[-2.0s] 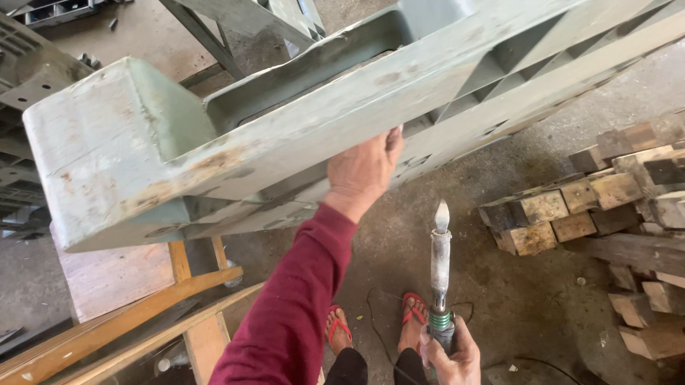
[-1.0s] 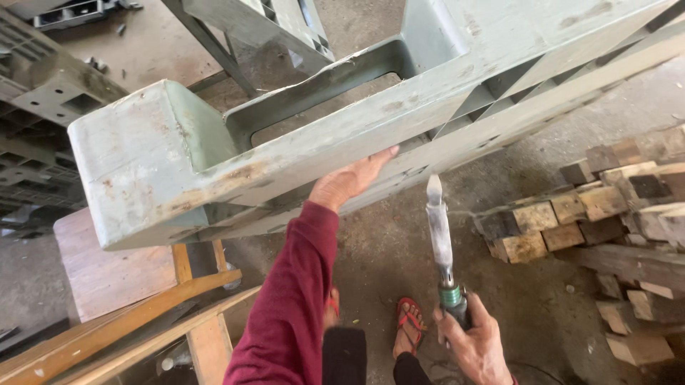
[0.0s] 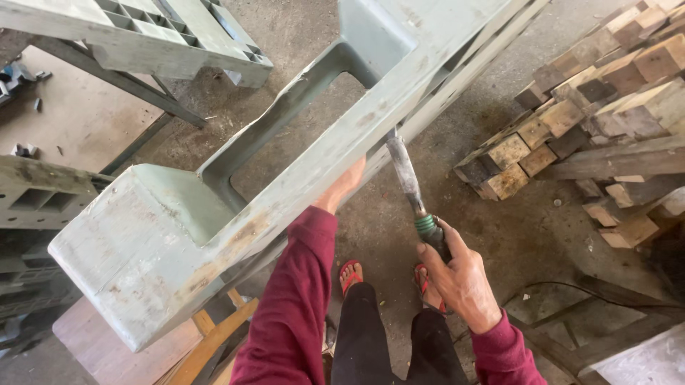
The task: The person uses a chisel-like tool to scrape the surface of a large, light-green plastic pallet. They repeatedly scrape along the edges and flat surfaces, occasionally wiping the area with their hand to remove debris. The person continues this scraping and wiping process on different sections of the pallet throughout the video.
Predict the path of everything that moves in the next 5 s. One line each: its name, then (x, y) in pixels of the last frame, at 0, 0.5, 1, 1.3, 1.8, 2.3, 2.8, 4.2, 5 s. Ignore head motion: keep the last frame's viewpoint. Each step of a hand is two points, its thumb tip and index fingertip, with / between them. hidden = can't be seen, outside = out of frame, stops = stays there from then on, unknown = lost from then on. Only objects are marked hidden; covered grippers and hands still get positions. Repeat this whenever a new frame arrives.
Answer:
chisel-like soldering iron with green and black handle: (415, 199) (419, 201) (417, 207) (421, 211) (420, 211) (423, 211) (426, 206) (406, 205) (449, 178)
left hand: (360, 152)/(356, 133) (360, 155)/(364, 130) (350, 159)/(358, 137) (343, 162)/(352, 138) (347, 163)/(353, 140) (356, 162)/(360, 140) (352, 153)/(357, 135) (350, 163)/(344, 142) (323, 158)/(336, 143)
right hand: (423, 247)/(432, 219) (428, 251)/(444, 222) (429, 257)/(445, 228) (433, 264)/(454, 224) (432, 262)/(455, 226) (435, 265)/(456, 232) (439, 261)/(455, 231) (402, 256)/(405, 270) (508, 242)/(488, 180)

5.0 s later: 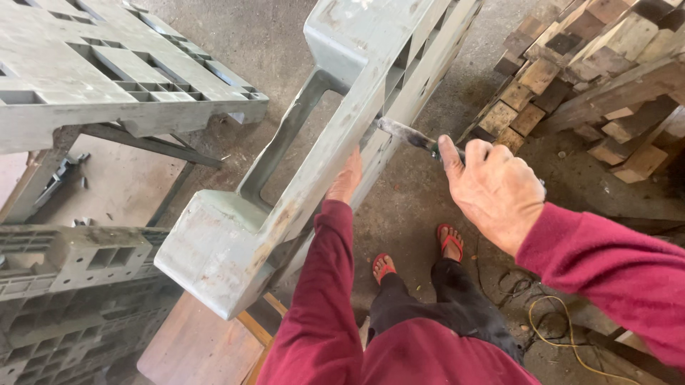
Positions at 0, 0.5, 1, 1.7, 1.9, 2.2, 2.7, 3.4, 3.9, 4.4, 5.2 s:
chisel-like soldering iron with green and black handle: (420, 140) (408, 151) (399, 156) (401, 151) (402, 148) (407, 142) (407, 174) (393, 170) (396, 181) (394, 182) (393, 169)
left hand: (331, 159)/(338, 145) (346, 156)/(343, 148) (345, 158)/(342, 146) (347, 158)/(347, 145) (342, 162)/(347, 144) (348, 166)/(345, 155) unknown
right hand: (471, 171)/(445, 134) (462, 203)/(426, 151) (447, 214)/(411, 161) (438, 207)/(412, 160) (439, 204)/(415, 155) (444, 201)/(429, 151) (429, 212)/(434, 221) (398, 206)/(394, 203) (408, 220)/(403, 218) (405, 217)/(402, 214) (400, 204)/(397, 202)

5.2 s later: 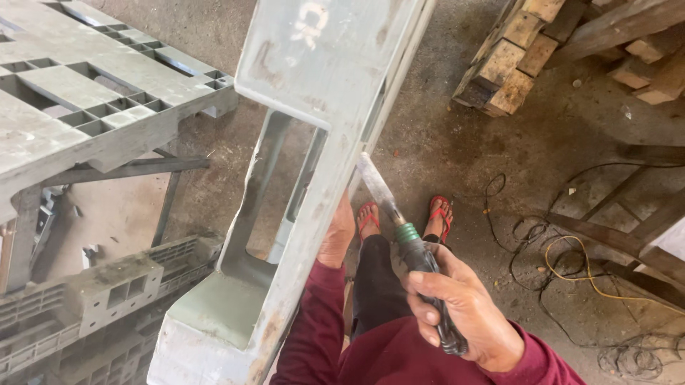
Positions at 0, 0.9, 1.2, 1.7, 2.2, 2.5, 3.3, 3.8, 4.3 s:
chisel-like soldering iron with green and black handle: (398, 217) (419, 218) (429, 225) (404, 219) (417, 219) (468, 229) (410, 272) (338, 319) (326, 329)
small crumpled gray rag: hidden hidden hidden hidden hidden hidden (319, 325) (189, 325) (190, 324)
left hand: (338, 188)/(329, 169) (337, 189)/(329, 172) (331, 187)/(320, 168) (321, 179)/(313, 166) (340, 185)/(333, 170) (347, 175)/(345, 157) (324, 318)/(309, 314) (197, 325)/(173, 321) (205, 328)/(180, 318)
right hand: (415, 275)/(410, 256) (446, 274)/(441, 262) (454, 286)/(449, 271) (424, 276)/(420, 254) (449, 266)/(442, 260) (497, 290)/(488, 270) (460, 306)/(436, 276) (379, 352)/(360, 309) (368, 365)/(344, 310)

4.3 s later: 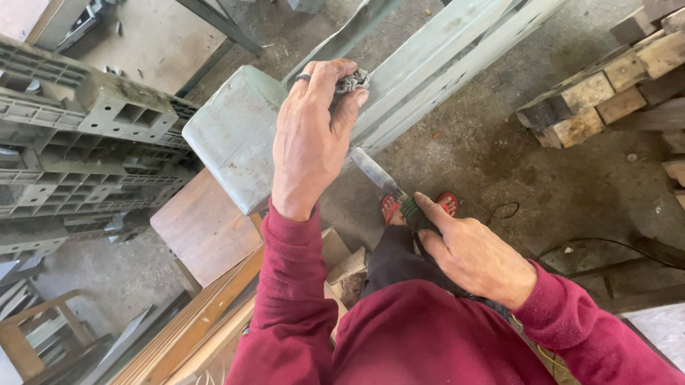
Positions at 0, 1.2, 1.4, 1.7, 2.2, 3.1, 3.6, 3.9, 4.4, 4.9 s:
chisel-like soldering iron with green and black handle: (399, 196) (393, 195) (396, 197) (396, 198) (390, 193) (380, 190) (386, 204) (385, 204) (385, 195) (378, 188)
small crumpled gray rag: (352, 81) (321, 217) (321, 190) hidden hidden hidden hidden hidden hidden hidden
left hand: (362, 94)/(349, 70) (337, 209)/(332, 200) (336, 189)/(329, 176) (335, 182)/(327, 159) (335, 187)/(328, 157) (329, 191)/(324, 153) stops
right hand: (426, 239)/(422, 191) (415, 240)/(417, 192) (414, 243)/(417, 194) (415, 245)/(418, 195) (410, 243)/(412, 194) (392, 235)/(401, 189) (397, 249)/(407, 200) (396, 249)/(406, 199) (399, 246)/(404, 196) (392, 233)/(399, 185)

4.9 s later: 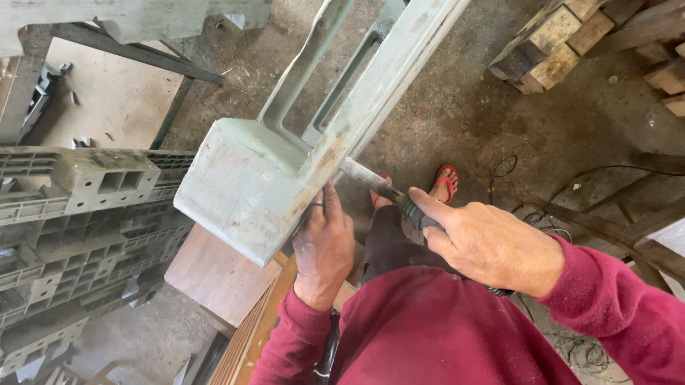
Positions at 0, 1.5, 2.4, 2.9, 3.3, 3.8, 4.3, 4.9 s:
chisel-like soldering iron with green and black handle: (396, 197) (408, 218) (398, 205) (405, 210) (408, 210) (408, 210) (394, 202) (393, 199)
right hand: (427, 239)/(415, 186) (439, 263)/(428, 209) (430, 248)/(414, 199) (438, 252)/(422, 200) (441, 255)/(425, 202) (436, 254)/(426, 202) (427, 244)/(412, 195) (426, 239)/(411, 189)

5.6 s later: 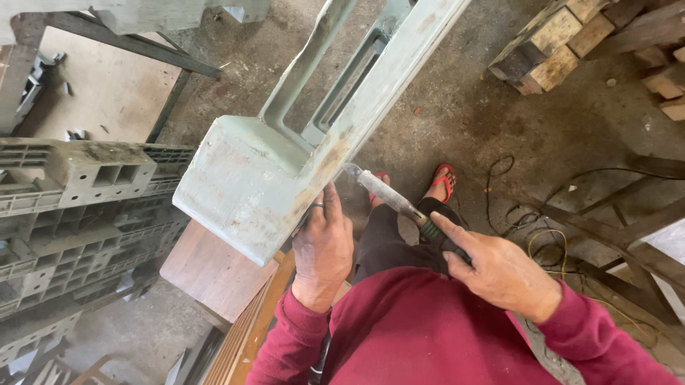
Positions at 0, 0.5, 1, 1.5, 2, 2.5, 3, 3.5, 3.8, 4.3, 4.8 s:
chisel-like soldering iron with green and black handle: (415, 215) (412, 209) (434, 214) (442, 147) (430, 131) (423, 129) (419, 132) (421, 138) (425, 140) stops
left hand: (341, 213)/(327, 177) (347, 219)/(330, 179) (357, 214)/(342, 189) (336, 185)/(326, 179) (337, 189)/(327, 186) (339, 191)/(328, 186) (341, 189)/(330, 187) stops
right hand: (446, 259)/(434, 206) (423, 246)/(427, 221) (448, 239)/(455, 214) (479, 158)/(461, 134) (471, 131)/(445, 111) (461, 124)/(438, 109) (455, 126)/(435, 113) (457, 138)/(440, 120) (456, 142)/(441, 124) (458, 148)/(444, 127) (458, 149)/(445, 128)

